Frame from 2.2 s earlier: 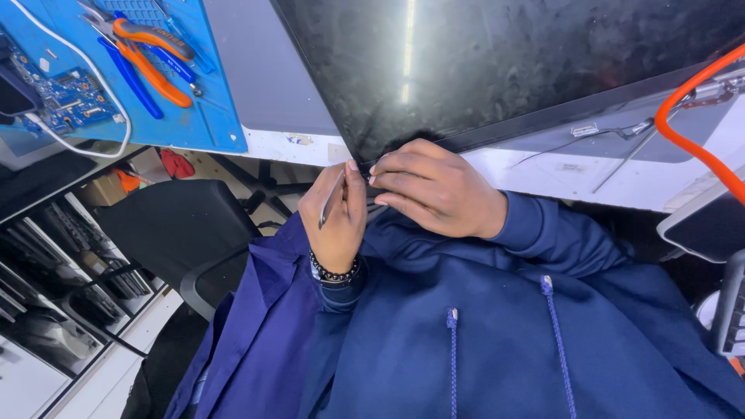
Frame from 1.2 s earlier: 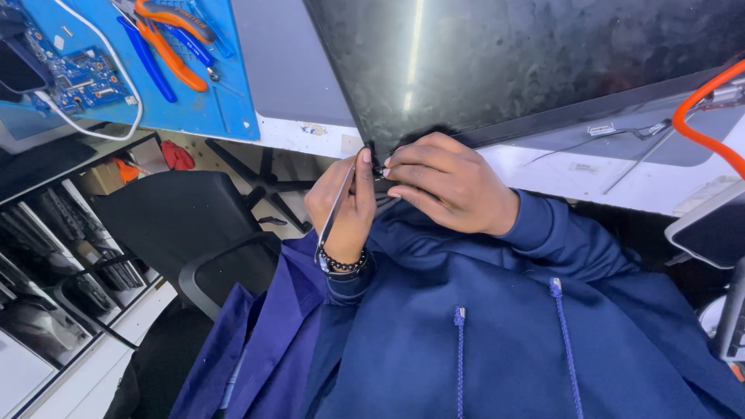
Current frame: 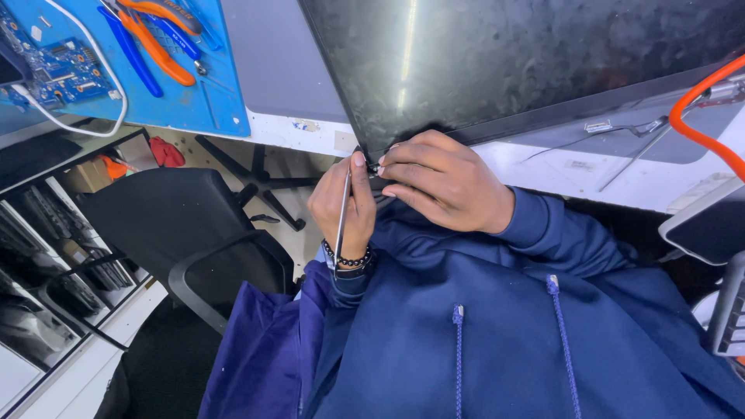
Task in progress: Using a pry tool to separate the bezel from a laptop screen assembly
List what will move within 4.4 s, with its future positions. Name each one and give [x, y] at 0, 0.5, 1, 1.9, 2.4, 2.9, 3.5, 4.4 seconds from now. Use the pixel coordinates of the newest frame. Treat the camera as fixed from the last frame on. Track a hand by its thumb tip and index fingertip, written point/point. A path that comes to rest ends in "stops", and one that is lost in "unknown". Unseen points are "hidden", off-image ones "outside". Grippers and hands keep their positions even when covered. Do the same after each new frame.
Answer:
flat metal pry tool: [342, 216] [341, 216] [340, 212] [338, 205] [338, 199] [339, 206] [324, 201] [342, 190]
laptop screen assembly with black bezel: [495, 56] [500, 55] [510, 52] [509, 53] [512, 53] [518, 49] [498, 54] [456, 54]
left hand: [355, 157]/[360, 160] [358, 153]/[365, 172] [354, 154]/[358, 184] [354, 151]/[355, 180] [353, 149]/[355, 182] [357, 156]/[357, 188] [352, 155]/[361, 184] [360, 161]/[366, 189]
right hand: [383, 187]/[383, 176] [384, 186]/[382, 176] [387, 185]/[385, 175] [386, 186]/[384, 176] [389, 188]/[388, 177] [392, 187]/[390, 177] [380, 199]/[381, 177] [382, 213]/[378, 182]

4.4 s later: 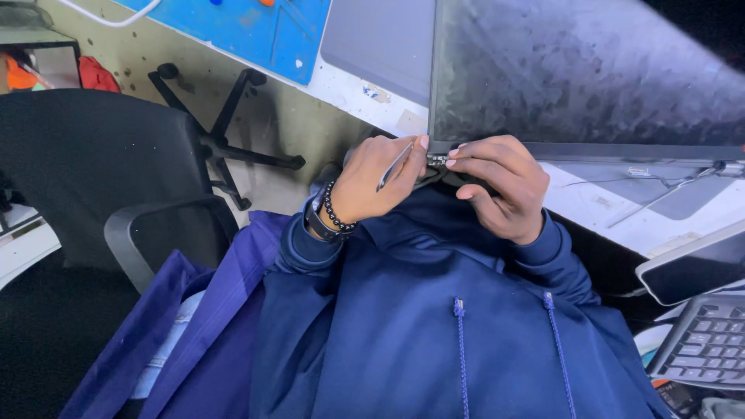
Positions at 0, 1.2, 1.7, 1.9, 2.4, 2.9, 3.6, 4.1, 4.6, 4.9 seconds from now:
flat metal pry tool: [395, 166] [391, 167] [366, 191] [489, 266] [683, 210] outside [688, 192] [600, 209] [568, 195] [562, 195]
laptop screen assembly with black bezel: [576, 68] [588, 72] [645, 60] [668, 68] [681, 65] [645, 62] [623, 61] [660, 71] [623, 52] [617, 55]
left hand: [429, 142]/[417, 172] [430, 147]/[416, 177] [427, 153]/[405, 180] [454, 205]/[438, 217] [481, 139]/[506, 134] [502, 166]/[511, 149] [532, 154]/[551, 139] [542, 162]/[571, 148] [518, 159]/[530, 133] [516, 160]/[527, 138]
right hand: [457, 195]/[449, 166] [438, 201]/[444, 158] [483, 203]/[481, 172] [489, 259]/[489, 216] [685, 221]/[644, 193] outside/[721, 189] [697, 187]/[683, 175] [605, 214]/[621, 192] [571, 209]/[584, 181] [565, 207]/[574, 179]

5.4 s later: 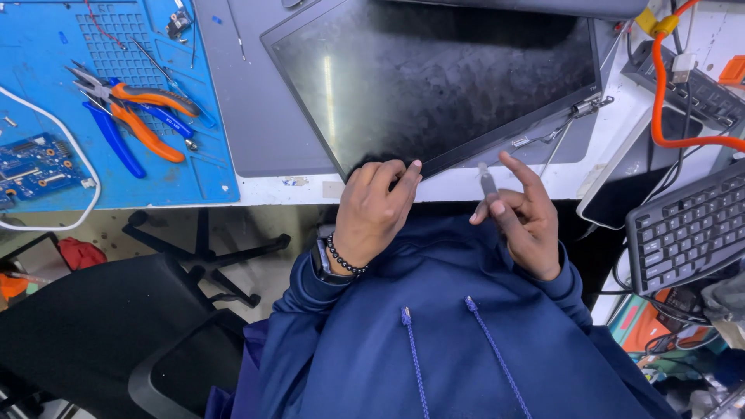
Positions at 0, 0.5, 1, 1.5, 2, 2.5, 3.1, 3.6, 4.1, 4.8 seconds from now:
flat metal pry tool: [490, 190] [459, 185] [476, 189] [465, 187] [479, 200] [487, 196] [491, 201] [475, 196] [475, 197] [462, 193]
laptop screen assembly with black bezel: [431, 81] [450, 73] [459, 70] [454, 70] [458, 75] [465, 76] [447, 79] [448, 78] [454, 84] [437, 79]
left hand: [415, 176]/[417, 163] [423, 174]/[424, 158] [428, 169]/[428, 154] [428, 169]/[427, 154] [412, 178]/[431, 162] [411, 179]/[432, 161] [410, 183]/[428, 159] [416, 183]/[430, 158] [426, 176]/[430, 155] [423, 176]/[422, 161]
right hand: [495, 201]/[501, 159] [466, 223]/[461, 219] [482, 216]/[477, 212] [473, 216]/[470, 212] [491, 227]/[481, 225] [501, 215]/[492, 215] [492, 216]/[480, 214] [477, 217]/[469, 208] [474, 211]/[477, 196] [458, 198]/[455, 178]

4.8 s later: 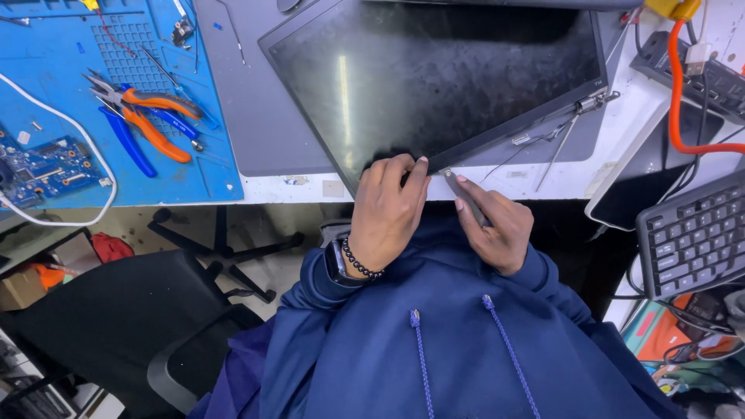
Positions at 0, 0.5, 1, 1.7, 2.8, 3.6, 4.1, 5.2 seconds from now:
flat metal pry tool: [463, 193] [474, 197] [473, 196] [469, 195] [503, 180] [486, 181] [471, 183] [493, 183]
laptop screen assembly with black bezel: [433, 79] [437, 76] [436, 79] [426, 82] [453, 74] [425, 74] [408, 89] [400, 73]
left hand: [424, 176]/[421, 161] [424, 178]/[421, 161] [426, 178]/[422, 167] [427, 168]/[430, 156] [449, 171]/[447, 161] [432, 161]/[435, 138] [428, 162]/[431, 144] [422, 138]/[430, 135]
right hand: [460, 198]/[455, 177] [474, 207]/[471, 190] [480, 209]/[475, 191] [485, 212]/[475, 192] [510, 198]/[508, 177] [488, 191]/[494, 171] [470, 198]/[471, 174] [494, 191]/[502, 178]

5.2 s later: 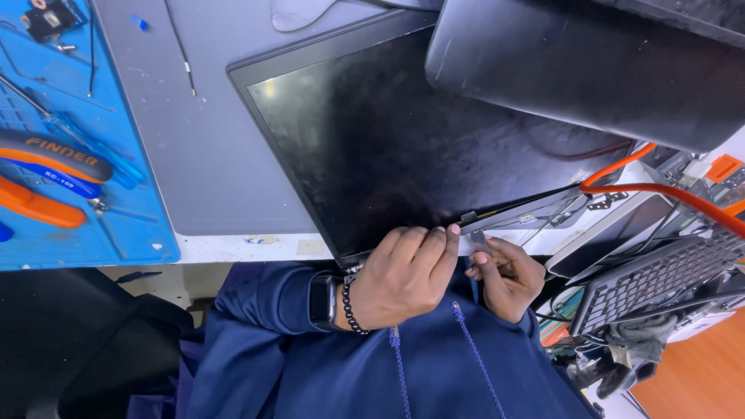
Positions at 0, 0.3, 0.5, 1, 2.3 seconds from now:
flat metal pry tool: [480, 244] [492, 240] [487, 243] [490, 250] [536, 228]
laptop screen assembly with black bezel: [425, 142] [435, 150] [437, 153] [462, 168] [462, 178]
left hand: [446, 240]/[453, 231] [450, 233]/[444, 233] [444, 250]/[447, 243] [450, 256]/[451, 246] [450, 259]/[449, 252]
right hand: [479, 253]/[489, 242] [490, 249]/[498, 234] [484, 251]/[495, 232] [489, 255]/[500, 234] [534, 233]/[545, 220]

